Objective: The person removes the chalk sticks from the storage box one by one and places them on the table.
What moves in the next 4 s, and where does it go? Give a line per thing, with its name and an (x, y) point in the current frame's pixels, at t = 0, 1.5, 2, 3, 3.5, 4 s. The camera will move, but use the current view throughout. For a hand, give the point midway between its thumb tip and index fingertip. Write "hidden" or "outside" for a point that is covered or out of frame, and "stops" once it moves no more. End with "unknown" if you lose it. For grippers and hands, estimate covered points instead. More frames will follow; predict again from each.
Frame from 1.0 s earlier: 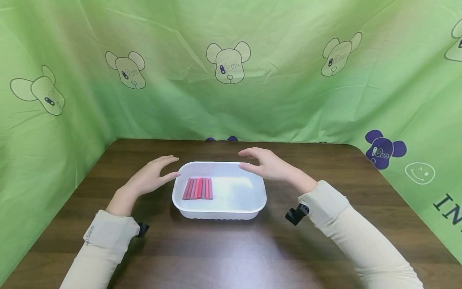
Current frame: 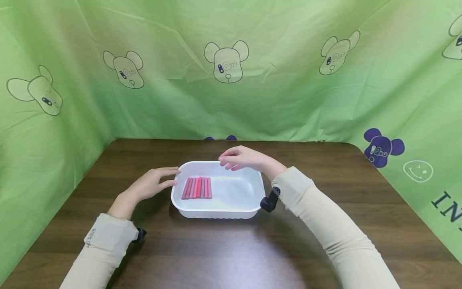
mauve pink chalk stick: (209, 188) (209, 188) (209, 188) (209, 188) (211, 183) (219, 177)
right hand: (233, 161) (222, 181) (223, 187) (223, 189) (224, 185) (233, 179)

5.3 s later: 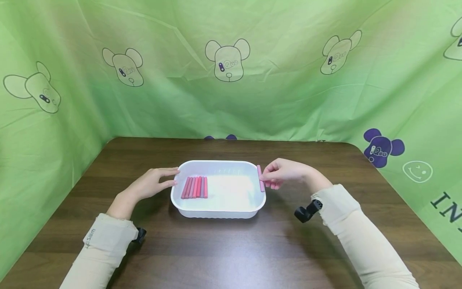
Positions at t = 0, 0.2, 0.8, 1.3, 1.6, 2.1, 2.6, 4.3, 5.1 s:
mauve pink chalk stick: (261, 178) (266, 179) (275, 189) (275, 193) stops
right hand: (274, 182) (280, 183) (289, 193) (289, 196) (289, 197) (288, 197) (288, 188) (241, 171) (227, 174)

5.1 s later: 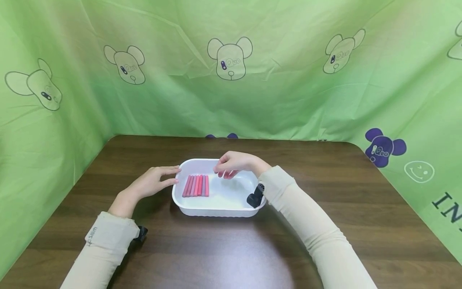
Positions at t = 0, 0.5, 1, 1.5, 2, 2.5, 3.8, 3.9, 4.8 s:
bright pink chalk stick: (207, 185) (207, 185) (207, 185) (207, 186) (210, 184) (214, 178) (239, 174) (241, 174) (261, 175)
right hand: (228, 173) (223, 178) (221, 186) (220, 188) (224, 185) (227, 181) (252, 177) (255, 177) (275, 180)

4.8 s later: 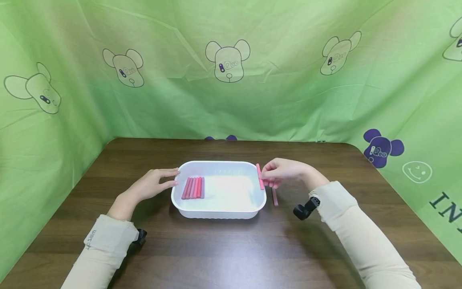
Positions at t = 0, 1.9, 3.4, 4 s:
bright pink chalk stick: (260, 177) (278, 192) stops
right hand: (274, 181) (293, 195) (268, 177) (246, 174)

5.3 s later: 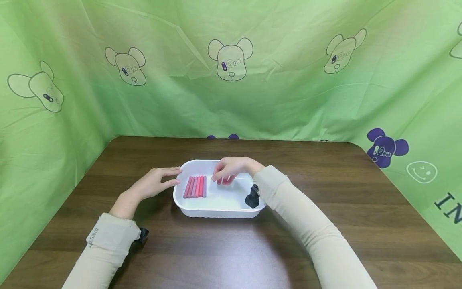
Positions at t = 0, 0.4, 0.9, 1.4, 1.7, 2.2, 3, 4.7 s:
purple chalk stick: (204, 186) (204, 186) (204, 186) (205, 187) (205, 187) (209, 182) (220, 173) (259, 171)
right hand: (227, 181) (225, 183) (221, 187) (218, 188) (219, 189) (224, 185) (235, 177) (273, 177)

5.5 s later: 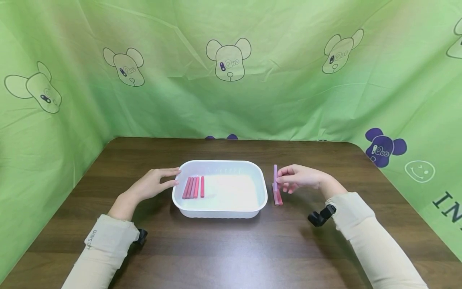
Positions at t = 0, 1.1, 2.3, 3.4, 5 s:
purple chalk stick: (275, 178) (283, 190) (282, 191) (282, 191) hidden
right hand: (289, 183) (296, 195) (288, 179) (246, 168) (222, 184)

